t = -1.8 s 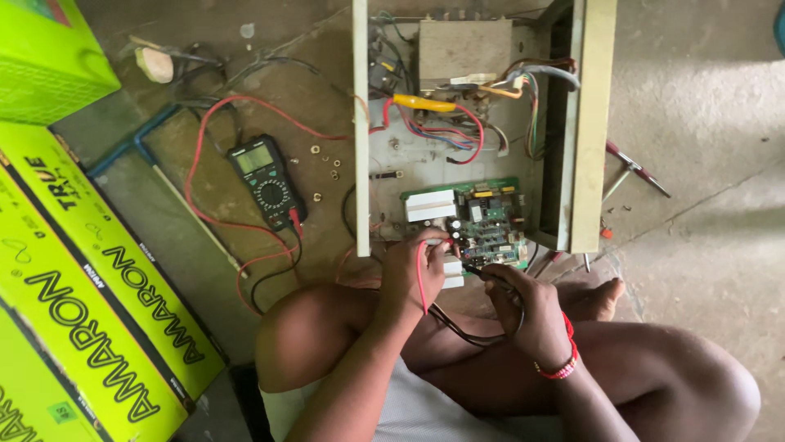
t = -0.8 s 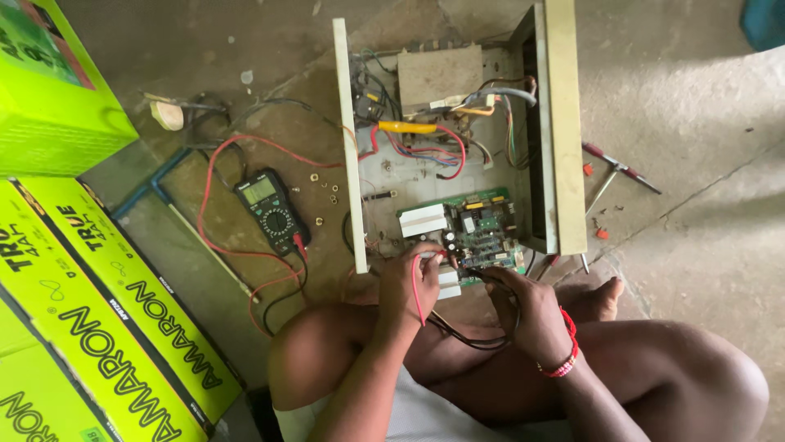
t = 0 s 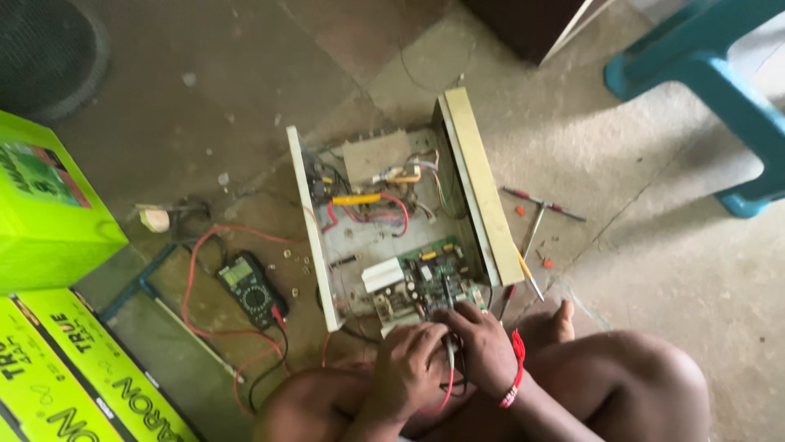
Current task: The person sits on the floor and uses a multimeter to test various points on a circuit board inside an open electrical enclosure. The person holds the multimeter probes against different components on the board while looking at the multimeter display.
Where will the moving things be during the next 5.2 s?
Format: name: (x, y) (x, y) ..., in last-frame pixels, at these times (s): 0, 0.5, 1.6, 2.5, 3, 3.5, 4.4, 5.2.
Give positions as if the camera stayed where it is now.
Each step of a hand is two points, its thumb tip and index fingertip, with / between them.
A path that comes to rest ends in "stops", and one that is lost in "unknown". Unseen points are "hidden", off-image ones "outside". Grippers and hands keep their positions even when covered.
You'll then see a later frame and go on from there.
red multimeter probe: (449, 350) (444, 333) (454, 333) (463, 352) (433, 338) (451, 376) (296, 312) (386, 328)
black multimeter probe: (454, 313) (461, 293) (473, 291) (471, 314) (449, 294) (465, 341) (528, 224) (489, 264)
left hand: (445, 347)/(444, 322) (372, 377)/(365, 353) (321, 420)/(315, 407) outside outside (432, 398)/(425, 365) (307, 322)/(300, 296) (399, 326)/(393, 316)
right hand: (451, 339)/(434, 313) (455, 324)/(443, 305) (468, 317)/(460, 300) (472, 333)/(458, 319) (448, 319)/(433, 303) (458, 358)/(446, 341) (558, 234)/(537, 231) (484, 268)/(482, 255)

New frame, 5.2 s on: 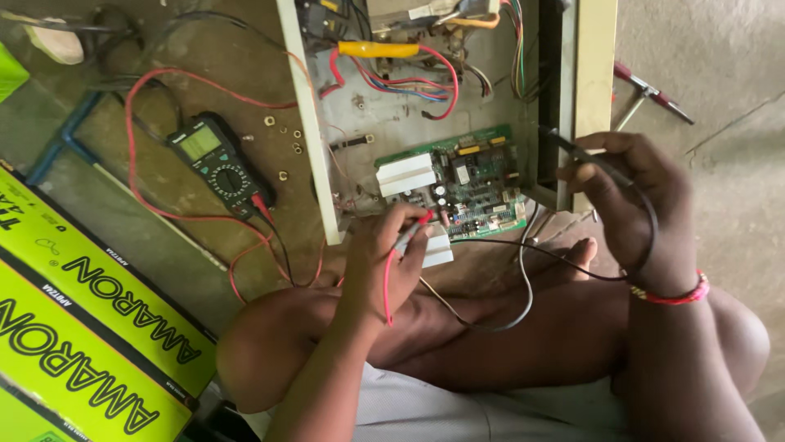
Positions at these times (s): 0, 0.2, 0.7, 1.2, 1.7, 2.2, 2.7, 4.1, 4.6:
red multimeter probe: (412, 231) (415, 230) (415, 232) (432, 234) (444, 232) (448, 232) (464, 222) stops
black multimeter probe: (591, 161) (592, 156) (618, 166) (559, 197) (546, 253) (514, 257) (515, 246) (511, 242) (506, 243)
left hand: (430, 230)/(423, 217) (430, 231)/(423, 217) (431, 235)/(427, 220) (449, 238)/(444, 224) (459, 229)/(452, 222) (468, 233)/(462, 224) (479, 226)/(471, 219) (476, 227)/(469, 223) (475, 228)/(467, 224)
right hand: (583, 168)/(581, 144) (591, 170)/(592, 144) (681, 160)/(622, 172) (564, 188)/(550, 194) (560, 251)/(545, 248) (513, 259)/(509, 249) (518, 253)/(515, 240) (511, 247)/(509, 237) (507, 249)/(505, 239)

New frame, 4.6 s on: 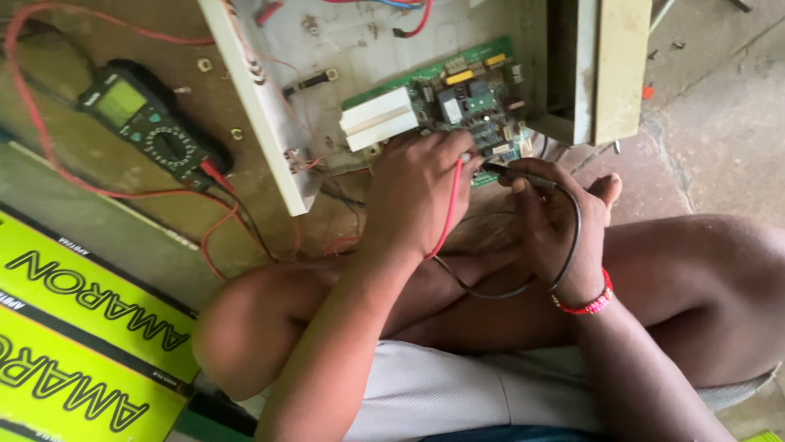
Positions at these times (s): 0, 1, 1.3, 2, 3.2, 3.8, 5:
red multimeter probe: (466, 157) (465, 160) (466, 162) (466, 161) (465, 163) (449, 152) (401, 156)
black multimeter probe: (516, 176) (511, 177) (511, 178) (513, 179) (521, 176) (686, 152) (701, 143)
left hand: (477, 161)/(466, 157) (473, 163)/(464, 157) (473, 165)/(464, 159) (473, 164)/(465, 159) (474, 164)/(464, 162) (468, 145)/(461, 136) (419, 148)/(411, 135)
right hand: (518, 184)/(515, 171) (514, 185)/(513, 170) (515, 185)/(510, 172) (516, 187)/(511, 172) (527, 185)/(526, 169) (709, 159)/(685, 148) (774, 157)/(721, 164)

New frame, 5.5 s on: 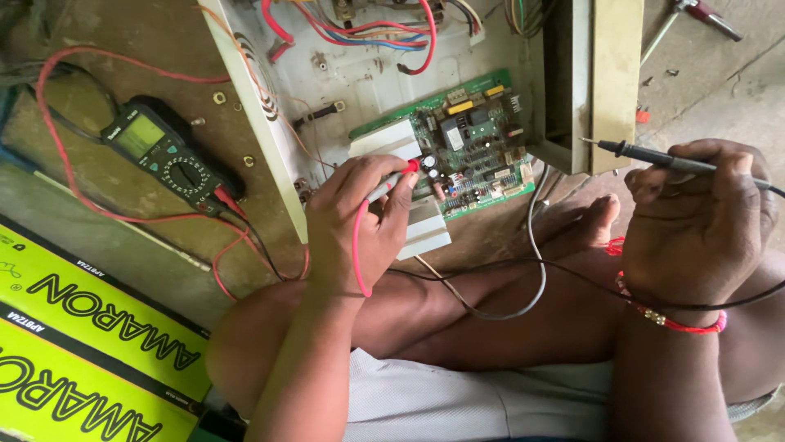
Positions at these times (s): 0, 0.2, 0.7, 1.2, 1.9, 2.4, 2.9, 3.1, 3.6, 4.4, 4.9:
red multimeter probe: (391, 183) (389, 182) (407, 96) (420, 87) (413, 86) stops
black multimeter probe: (672, 162) (647, 169) (505, 192) (521, 129) (479, 147) (473, 148) (474, 150) (474, 149) (474, 150) (463, 156) (464, 156)
left hand: (410, 177)/(401, 168) (410, 174)/(401, 164) (431, 92)/(418, 83) (433, 89)/(421, 86) (431, 85)/(416, 85) (427, 87)/(414, 87) (427, 86)/(414, 87) (428, 85)/(415, 88) (428, 85)/(415, 87) (426, 86)/(413, 89) (423, 90)/(413, 90)
right hand: (743, 174)/(691, 185) (717, 174)/(675, 178) (505, 199)/(501, 174) (527, 134)/(520, 112) (469, 155)/(469, 130) (466, 155)/(466, 128) (467, 158)/(466, 131) (467, 158)/(466, 131) (466, 159)/(464, 130) (465, 167)/(457, 136) (469, 169)/(458, 135)

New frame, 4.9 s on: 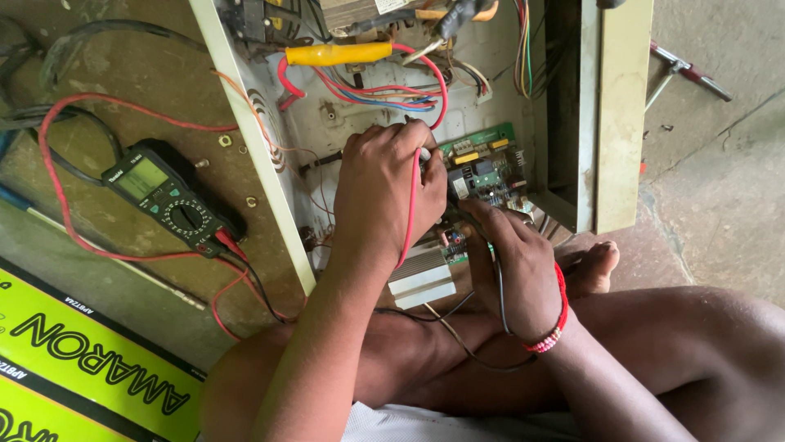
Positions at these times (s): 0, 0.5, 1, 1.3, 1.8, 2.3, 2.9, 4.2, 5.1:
black multimeter probe: (470, 220) (474, 224) (478, 216) (477, 217) (477, 217) (473, 217) (473, 219) (451, 233) (452, 233)
right hand: (475, 231)/(465, 201) (471, 229)/(467, 205) (478, 222)/(477, 201) (477, 224)/(476, 200) (477, 224)/(476, 200) (474, 227)/(472, 202) (475, 228)/(473, 202) (457, 252)/(457, 213) (463, 247)/(460, 210)

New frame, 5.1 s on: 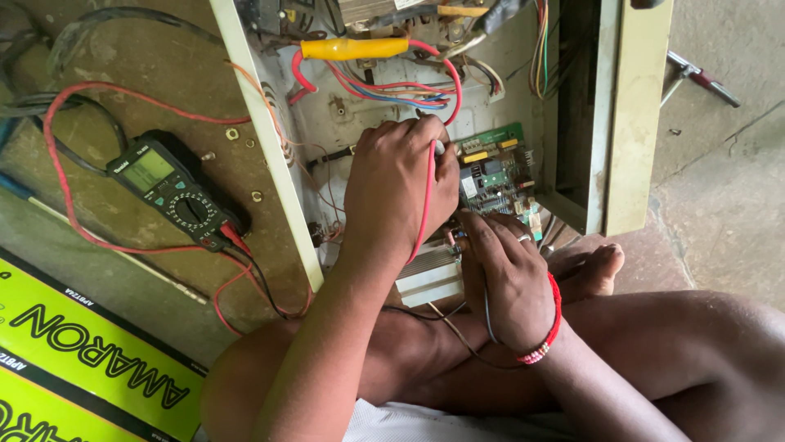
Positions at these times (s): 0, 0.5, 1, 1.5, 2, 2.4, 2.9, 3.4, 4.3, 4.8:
black multimeter probe: (460, 233) (460, 232) (485, 223) (482, 223) (479, 224) (479, 222) (479, 222) (487, 229) (535, 223) (598, 212)
left hand: (449, 149)/(436, 153) (449, 148)/(436, 152) (446, 150)/(435, 150) (444, 150)/(434, 152) (444, 149)/(434, 154) (443, 149)/(433, 153) (442, 149)/(432, 152) (446, 152)/(434, 156) (460, 146)/(444, 145) (466, 160)/(451, 155)
right hand: (470, 248)/(469, 211) (465, 252)/(464, 213) (486, 230)/(483, 203) (481, 231)/(478, 204) (479, 232)/(475, 204) (479, 232)/(476, 204) (481, 234)/(475, 204) (487, 229)/(484, 202) (544, 223)/(546, 211) (616, 207)/(594, 193)

